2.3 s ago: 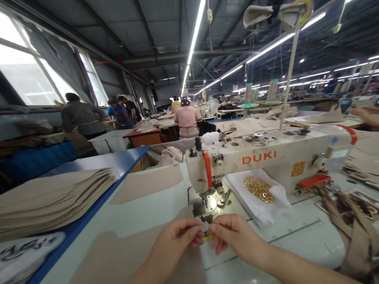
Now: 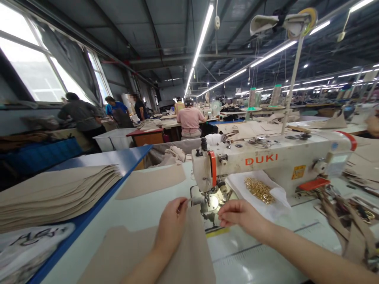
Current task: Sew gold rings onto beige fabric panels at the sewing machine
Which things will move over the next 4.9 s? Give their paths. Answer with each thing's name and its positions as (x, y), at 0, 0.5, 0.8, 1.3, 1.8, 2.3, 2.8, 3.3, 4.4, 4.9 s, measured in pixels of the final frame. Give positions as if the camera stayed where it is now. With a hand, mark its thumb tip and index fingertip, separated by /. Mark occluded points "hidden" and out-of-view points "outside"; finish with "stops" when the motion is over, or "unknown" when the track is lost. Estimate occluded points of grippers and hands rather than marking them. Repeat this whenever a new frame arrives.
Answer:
gold ring: hidden (201, 210) (200, 212) (199, 216) (201, 217) (199, 222) (198, 222) (200, 218) stops
small beige fabric tab: (189, 200) (198, 212) (198, 214) (197, 216) (197, 217) (197, 223) (198, 222) (198, 218) stops
left hand: (186, 203)/(189, 205) (196, 213)/(196, 219) (195, 216)/(197, 221) (197, 217)/(199, 223) (192, 206)/(196, 214) (201, 222)/(197, 222) (196, 227)/(194, 225) (197, 222)/(193, 221) (201, 217)/(202, 218) (199, 218)/(201, 222)

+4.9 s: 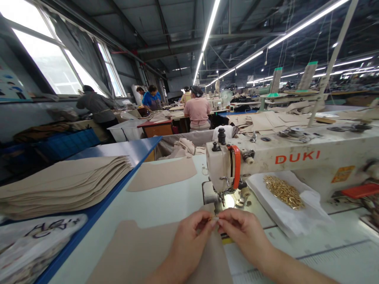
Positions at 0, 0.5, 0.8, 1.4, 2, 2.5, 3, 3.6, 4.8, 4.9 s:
beige fabric panel: (159, 252) (159, 252) (152, 261) (153, 264) (161, 262) (160, 267) (160, 273) (162, 268) stops
small beige fabric tab: (216, 222) (219, 222) (219, 226) (225, 221) (219, 222) (217, 222) (218, 221) hidden hidden hidden
left hand: (214, 221)/(216, 225) (204, 226)/(206, 233) (201, 236)/(208, 223) (200, 215)/(198, 222) (204, 208)/(201, 215) (215, 226)/(218, 231) (214, 226)/(218, 235) (213, 225)/(217, 231) stops
right hand: (219, 222)/(214, 223) (223, 227)/(222, 232) (223, 229)/(222, 232) (227, 224)/(230, 227) (219, 224)/(223, 228) unknown

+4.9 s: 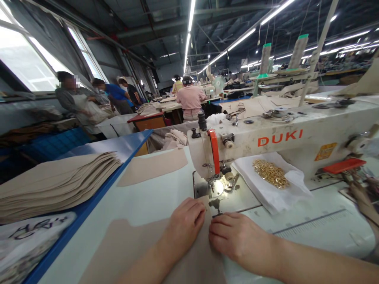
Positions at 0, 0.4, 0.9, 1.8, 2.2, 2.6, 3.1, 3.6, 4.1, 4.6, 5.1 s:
beige fabric panel: (154, 252) (155, 253) (155, 251) (152, 258) (153, 260) (153, 262) (166, 233) (168, 225) (169, 222) (167, 225) (165, 228)
left hand: (203, 211)/(206, 215) (205, 208)/(208, 214) (206, 208)/(208, 214) (205, 214)/(210, 214) (205, 216)/(211, 214) (204, 218)/(211, 215) (211, 202)/(216, 198) (210, 195)/(215, 192) (210, 194)/(214, 191) (210, 193)/(214, 191) (208, 198)/(213, 191)
right hand: (215, 249)/(217, 247) (214, 249)/(217, 247) (214, 249)/(218, 247) (214, 232)/(214, 228) (214, 226)/(210, 222) (213, 228)/(214, 226) (217, 211)/(217, 207) (218, 203)/(215, 200) (218, 204)/(215, 200) (218, 206)/(214, 200) (217, 210)/(216, 208)

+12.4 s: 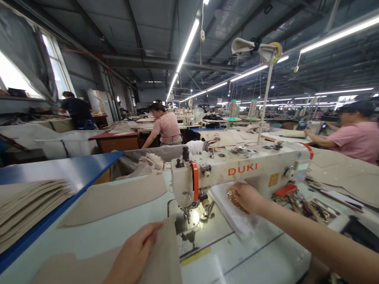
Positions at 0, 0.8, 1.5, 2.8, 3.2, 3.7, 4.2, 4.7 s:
beige fabric panel: (113, 270) (111, 271) (110, 273) outside stops
gold ring: hidden hidden hidden hidden (172, 241) (174, 245) (175, 244) (170, 250)
small beige fabric tab: hidden hidden hidden (168, 244) (170, 241) (171, 245) (172, 245) (168, 252)
left hand: (154, 233)/(163, 228) (159, 231)/(164, 229) (158, 233)/(162, 233) (164, 249)/(167, 255) (168, 249)/(169, 253) (171, 244)/(170, 247) (173, 248)/(170, 254) (171, 251)/(166, 257)
right hand: (235, 192)/(231, 195) (227, 199)/(230, 198) (224, 198)/(229, 197) unknown

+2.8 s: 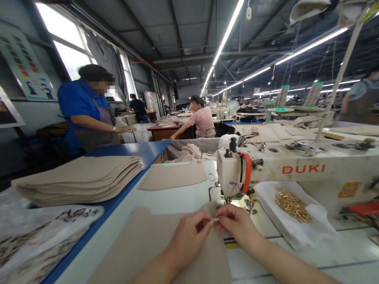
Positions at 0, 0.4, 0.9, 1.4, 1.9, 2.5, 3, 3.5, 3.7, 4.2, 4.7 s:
gold ring: hidden (216, 220) (218, 223) (219, 223) (216, 227) (216, 228) (214, 230) (215, 229) (215, 226) (214, 224) (215, 228)
small beige fabric tab: (213, 221) (214, 219) (216, 223) (216, 223) (214, 227) (212, 230) (211, 231) (214, 230) (214, 226) (216, 224) (216, 228)
left hand: (210, 224)/(212, 230) (213, 225)/(214, 229) (215, 222)/(215, 224) (218, 226)/(215, 230) (217, 228)/(212, 231) (211, 216)/(213, 223) (213, 236)/(211, 229) (213, 231)/(211, 230) (214, 229)/(210, 228) stops

